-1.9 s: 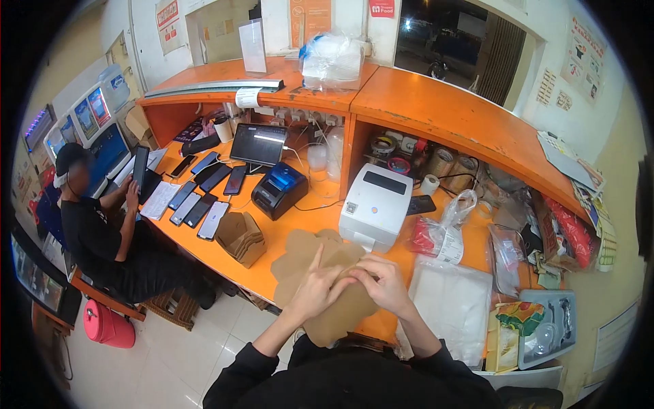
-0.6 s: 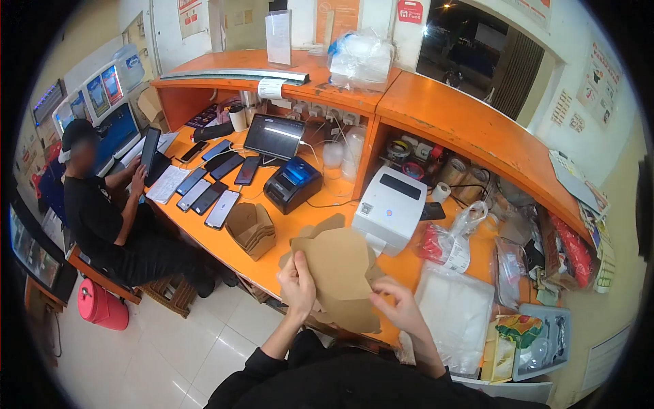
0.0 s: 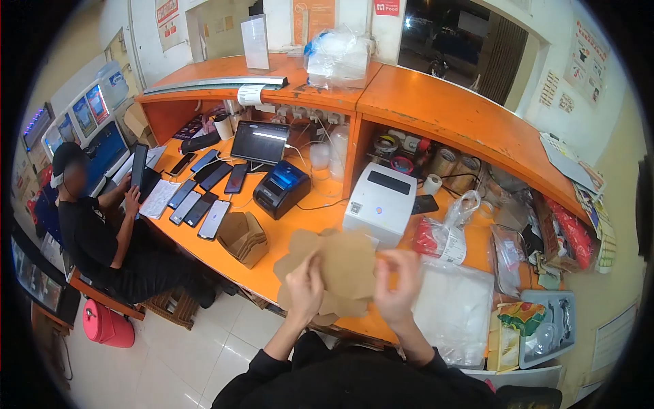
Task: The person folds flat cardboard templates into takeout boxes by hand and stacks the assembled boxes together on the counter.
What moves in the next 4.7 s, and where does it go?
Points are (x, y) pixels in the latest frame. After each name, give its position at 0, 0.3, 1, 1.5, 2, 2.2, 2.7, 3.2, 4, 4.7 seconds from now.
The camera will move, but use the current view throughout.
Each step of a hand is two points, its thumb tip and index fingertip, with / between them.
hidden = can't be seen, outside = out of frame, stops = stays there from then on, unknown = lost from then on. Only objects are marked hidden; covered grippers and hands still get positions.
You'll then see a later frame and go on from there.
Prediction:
brown cardboard takeout box template: (345, 266) (331, 266) (331, 308) (329, 322) (326, 325) (333, 324) (343, 323) (344, 314) (328, 281) (313, 293)
left hand: (318, 260)/(317, 250) (296, 271)/(304, 264) (324, 300)/(318, 284) (324, 313)/(328, 299) (319, 308)/(323, 294) (323, 307)/(328, 294) (335, 312)/(340, 290) (338, 306)/(345, 290) (318, 314)/(327, 292) (336, 322)/(333, 295)
right hand: (380, 263)/(382, 254) (375, 278)/(390, 257) (353, 297)/(339, 282) (362, 315)/(342, 314) (358, 309)/(338, 304) (361, 300)/(344, 284) (362, 310)/(355, 296) (355, 293)/(355, 291) (362, 308)/(367, 298) (358, 317)/(363, 300)

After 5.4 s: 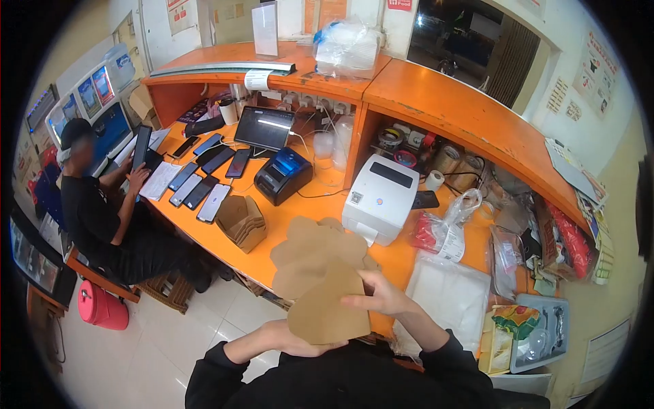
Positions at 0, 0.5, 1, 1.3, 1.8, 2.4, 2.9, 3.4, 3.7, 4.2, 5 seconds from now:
brown cardboard takeout box template: (329, 309) (319, 277) (319, 269) (319, 280) (325, 328) (325, 330) (319, 325) (301, 271) (276, 270) (237, 196) (258, 220)
stack of folded cardboard boxes: (241, 222) (241, 222) (241, 222) (241, 222) (241, 222) (241, 222) (241, 222) (241, 222) (241, 222) (241, 222) (256, 232)
left hand: (342, 346)/(342, 338) (298, 284)/(322, 272) (316, 285)/(329, 280) (321, 304)/(330, 299) (305, 327)/(325, 323) (326, 329)/(331, 319) (327, 339)/(337, 327) (304, 306)/(286, 247) (273, 295)/(259, 234) (242, 253)/(205, 216) (262, 245)/(231, 223)
right hand: (349, 296)/(332, 279) (346, 300)/(349, 295) (348, 292)/(359, 292) (339, 306)/(343, 278) (339, 316)/(334, 309) (353, 328)/(337, 324) (338, 327)/(330, 300) (314, 299)/(313, 296) (286, 278)/(272, 277) (231, 217)/(223, 195) (247, 249)/(242, 235)

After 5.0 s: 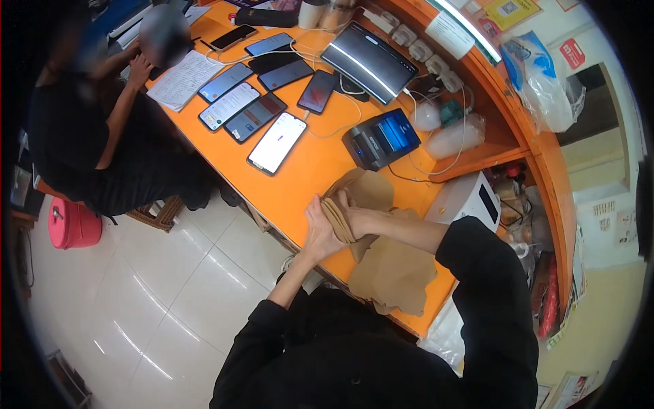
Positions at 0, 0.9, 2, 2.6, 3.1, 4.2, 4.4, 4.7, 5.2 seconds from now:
stack of folded cardboard boxes: (345, 215) (345, 216) (356, 236) (348, 238) (349, 230) (347, 244) (343, 240) (341, 238) (325, 220)
left hand: (354, 237)/(316, 196) (323, 250)/(308, 192) (338, 274)/(363, 264) (336, 258)/(321, 227) (348, 262)/(326, 217) (341, 266)/(315, 232) (346, 268)/(330, 241) (348, 263)/(330, 238) (342, 247)/(297, 225)
right hand: (337, 241)/(324, 211) (395, 233)/(377, 221) (360, 275)/(352, 269) (361, 276)/(357, 270) (361, 273)/(362, 267) (341, 258)/(332, 241) (342, 271)/(319, 245) (334, 271)/(314, 247) (333, 256)/(320, 239)

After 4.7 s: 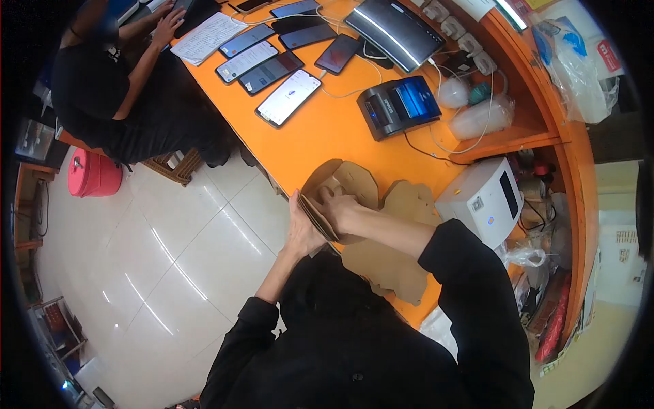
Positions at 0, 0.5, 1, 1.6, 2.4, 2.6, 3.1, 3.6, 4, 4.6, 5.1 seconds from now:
stack of folded cardboard boxes: (337, 199) (321, 176) (316, 157) stops
brown cardboard takeout box template: (390, 251) (390, 251) (401, 237) (429, 272) (453, 309) (482, 285) (447, 305) (461, 262) (445, 307) (466, 253) (470, 267)
left hand: (339, 226)/(325, 196) (337, 208)/(291, 178) (342, 213)/(279, 199) (411, 275)/(425, 269) (489, 310)/(485, 299) (499, 276)/(505, 262) (478, 304)/(493, 283) (471, 255)/(471, 235) (480, 303)/(484, 286) (479, 282)/(503, 268) (475, 285)/(495, 276)
right hand: (324, 232)/(308, 204) (321, 214)/(308, 192) (380, 286)/(387, 261) (448, 299)/(449, 292) (496, 308)/(505, 303) (519, 301)/(528, 293) (490, 304)/(489, 301) (474, 302)/(472, 294) (490, 301)/(493, 299) (483, 300)/(481, 297) (493, 294)/(496, 300)

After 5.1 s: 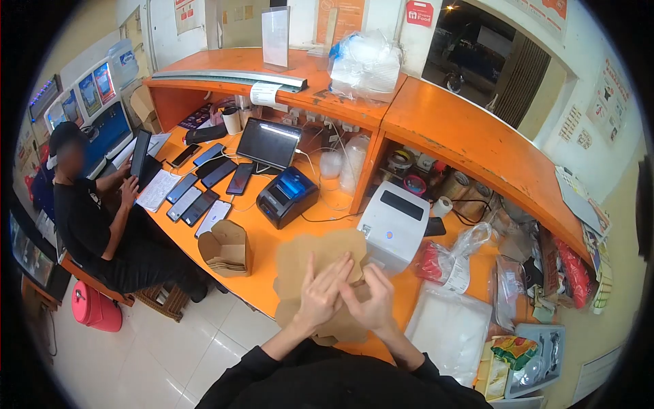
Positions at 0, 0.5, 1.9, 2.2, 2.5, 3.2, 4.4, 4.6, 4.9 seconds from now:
brown cardboard takeout box template: (335, 270) (324, 287) (317, 288) (330, 297) (326, 283) (307, 274) (327, 293) (327, 286) (317, 279)
left hand: (345, 280)/(350, 261) (325, 284)/(326, 268) (295, 273)/(307, 265) (313, 288)/(319, 276) (321, 289)/(323, 271) (316, 306)/(321, 298) (257, 299)/(322, 276) (316, 299)/(322, 284) (318, 300)/(323, 293)
right hand: (353, 276)/(364, 280) (355, 268)/(347, 255) (330, 313)/(327, 293) (334, 317)/(332, 300) (333, 320)/(332, 308) (357, 300)/(365, 302) (350, 312)/(351, 305) (351, 323)/(356, 311) (356, 309)/(363, 309)

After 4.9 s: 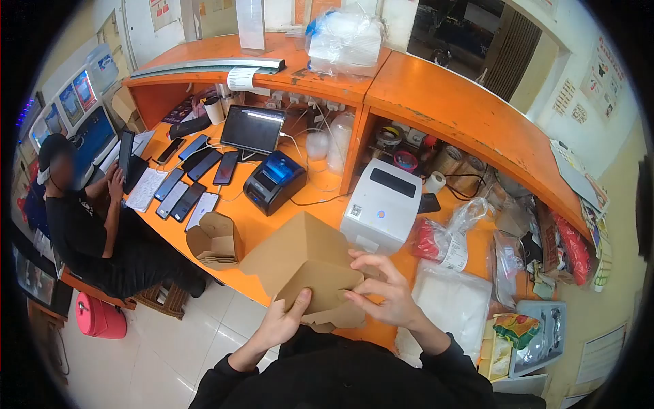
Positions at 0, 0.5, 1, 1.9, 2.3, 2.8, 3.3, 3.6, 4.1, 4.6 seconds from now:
stack of folded cardboard boxes: (214, 240) (214, 240) (214, 240) (214, 240) (214, 240) (214, 240) (214, 240) (214, 240) (214, 240) (232, 256)
brown cardboard takeout box template: (305, 268) (307, 274) (310, 281) (331, 323) (333, 328) (328, 329) (299, 287) (311, 293) (305, 217) (254, 245)
left hand: (307, 290)/(313, 282) (311, 298)/(317, 289) (314, 299)/(322, 289) (327, 329)/(330, 315) (331, 331)/(336, 317) (330, 332)/(338, 315) (326, 323)/(327, 303) (211, 266)/(165, 242) (249, 273)/(201, 252) (258, 275)/(219, 249)
right hand: (348, 297)/(355, 297) (345, 301)/(357, 301) (340, 310)/(355, 302) (352, 319)/(335, 314) (360, 325)/(345, 319) (348, 323)/(334, 297) (314, 287)/(309, 286) (314, 303)/(294, 279) (303, 234)/(293, 222) (252, 271)/(237, 255)

